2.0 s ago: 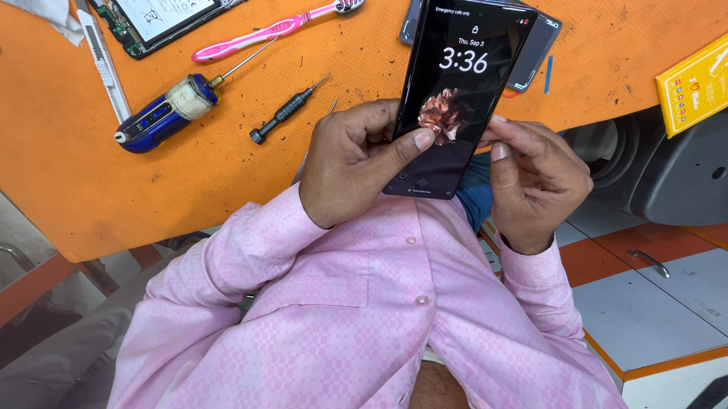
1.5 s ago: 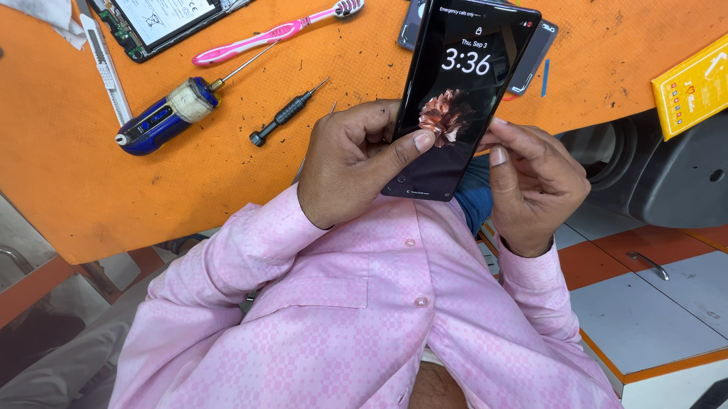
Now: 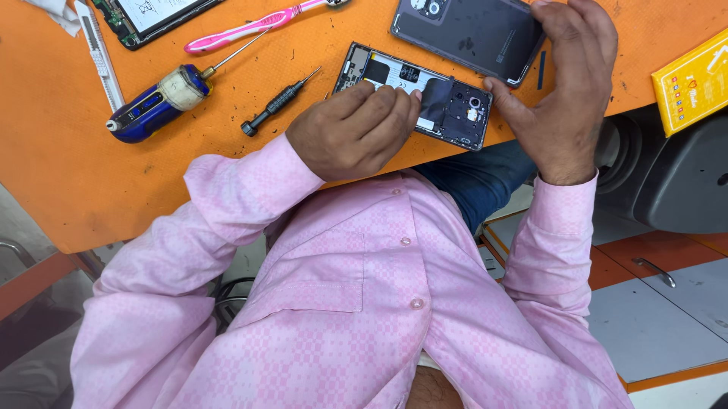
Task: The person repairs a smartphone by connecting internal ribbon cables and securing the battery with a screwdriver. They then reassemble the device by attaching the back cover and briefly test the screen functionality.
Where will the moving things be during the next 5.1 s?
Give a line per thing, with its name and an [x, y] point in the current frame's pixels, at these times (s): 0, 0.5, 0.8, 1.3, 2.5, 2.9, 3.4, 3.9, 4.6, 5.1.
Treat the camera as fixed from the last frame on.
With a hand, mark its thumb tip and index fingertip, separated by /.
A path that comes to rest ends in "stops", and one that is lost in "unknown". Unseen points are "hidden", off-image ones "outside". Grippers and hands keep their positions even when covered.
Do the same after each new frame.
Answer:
left hand: [398, 116]/[408, 90] [398, 118]/[409, 93] [390, 130]/[405, 94] [390, 138]/[413, 94] [424, 177]/[427, 125] [429, 184]/[434, 130] [420, 182]/[422, 130] [424, 185]/[425, 130] [424, 186]/[423, 133] [425, 185]/[417, 131]
right hand: [494, 86]/[536, 18] [510, 89]/[538, 30] [457, 125]/[471, 103] [400, 161]/[416, 126] [597, 144]/[593, 142] [553, 77]/[533, 67] [562, 88]/[541, 72] [609, 139]/[592, 126] [561, 83]/[587, 73] [603, 99]/[605, 98]

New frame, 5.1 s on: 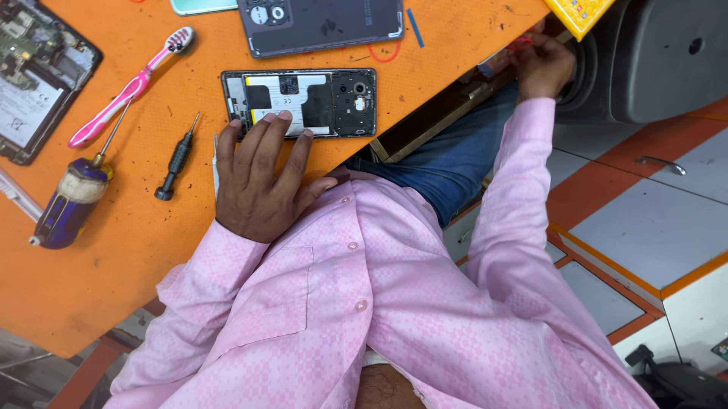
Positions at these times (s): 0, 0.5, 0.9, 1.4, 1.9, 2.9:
wooden drawer: [469, 100] [469, 100] [469, 100] [469, 100] [469, 100] [478, 81]
bunch of colored rubber bands: [521, 44] [534, 45] [544, 45] [559, 45] outside [149, 4]
left hand: [337, 180]/[305, 134] [337, 180]/[305, 134] [332, 179]/[301, 135] [333, 177]/[300, 131] [332, 181]/[300, 137] [325, 171]/[294, 129]
right hand: [521, 31]/[524, 28] [507, 25]/[508, 11] [498, 11]/outside [568, 35]/[575, 30] outside [486, 82]/[469, 90]

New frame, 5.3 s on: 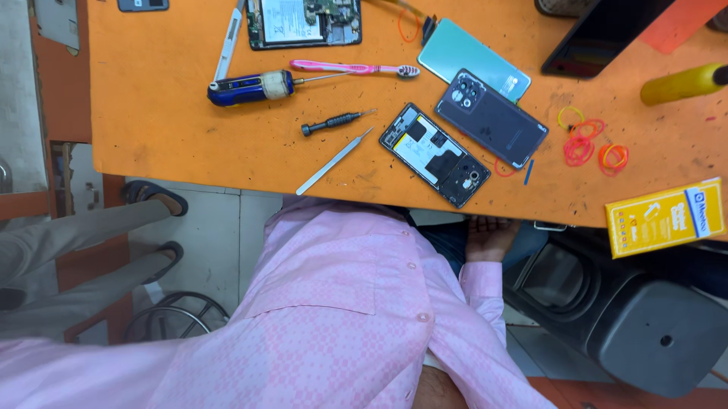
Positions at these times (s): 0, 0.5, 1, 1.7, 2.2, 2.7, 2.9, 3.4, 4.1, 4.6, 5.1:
dark gray phone back cover: [491, 118] [491, 118] [491, 118] [491, 118] [491, 118] [488, 118] [499, 117] [462, 138] [470, 135] [529, 147] [546, 141]
left hand: outside [17, 140]/[20, 151] [102, 90]/[73, 85] [393, 159]/[408, 110] [417, 182]/[426, 144] [422, 189]/[421, 148] [422, 188]/[422, 148] [450, 141]/[454, 136] [463, 107]/[459, 113] [453, 171]/[472, 150] [469, 174]/[460, 161]
right hand: [526, 209]/[501, 208] [525, 211]/[499, 206] [527, 221]/[512, 219] [505, 194]/[516, 196] [526, 168]/[549, 155] [484, 151]/[524, 99] [496, 147]/[528, 99] [470, 158]/[504, 143] [468, 177]/[466, 188] [524, 181]/[514, 187] [522, 185]/[516, 185]

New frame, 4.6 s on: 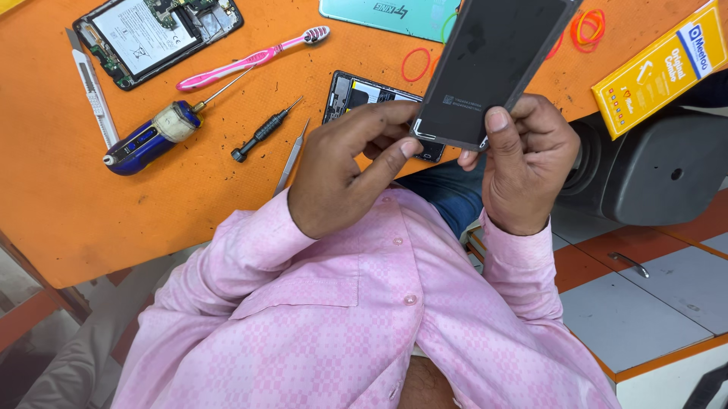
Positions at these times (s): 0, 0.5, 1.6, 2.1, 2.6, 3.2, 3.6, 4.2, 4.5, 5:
dark gray phone back cover: [489, 57] [510, 39] [456, 79] [460, 54] [472, 90] [457, 102] [461, 113] [462, 126] [459, 128] [473, 111]
left hand: [410, 145]/[421, 108] [430, 139]/[414, 126] [440, 18]/[429, 23] [415, 75]/[418, 68] [427, 106]/[429, 92] [420, 106]/[419, 97] [419, 111]/[424, 103] [431, 123]/[443, 106] [433, 125]/[438, 113] [442, 109]/[441, 100]
right hand: [499, 111]/[490, 122] [497, 117]/[491, 119] [431, 162]/[426, 143] [474, 100]/[461, 118] [574, 47]/[570, 28] [596, 36]/[578, 55] [606, 43]/[595, 34] [542, 62]/[537, 48] [541, 65]/[537, 48] [600, 54]/[580, 11]

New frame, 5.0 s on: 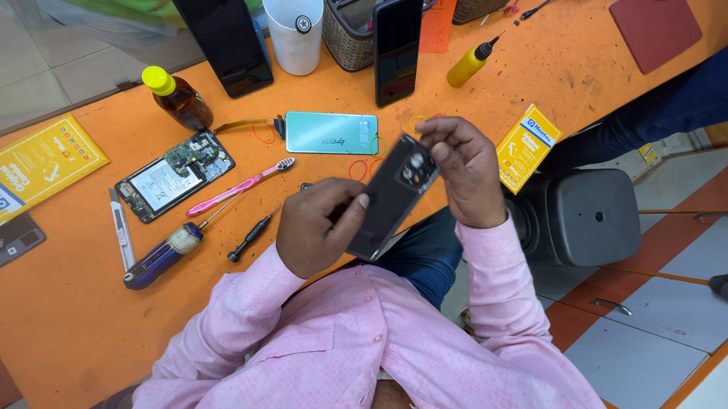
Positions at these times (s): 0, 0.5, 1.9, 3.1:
dark gray phone back cover: [391, 198] [406, 184] [370, 199] [400, 164]
left hand: [363, 199]/[362, 195] [367, 189]/[365, 176] [346, 135]/[339, 134] [346, 211]/[337, 200]
right hand: [440, 151]/[425, 132] [402, 186]/[389, 181] [364, 196]/[350, 193] [399, 161]/[390, 152]

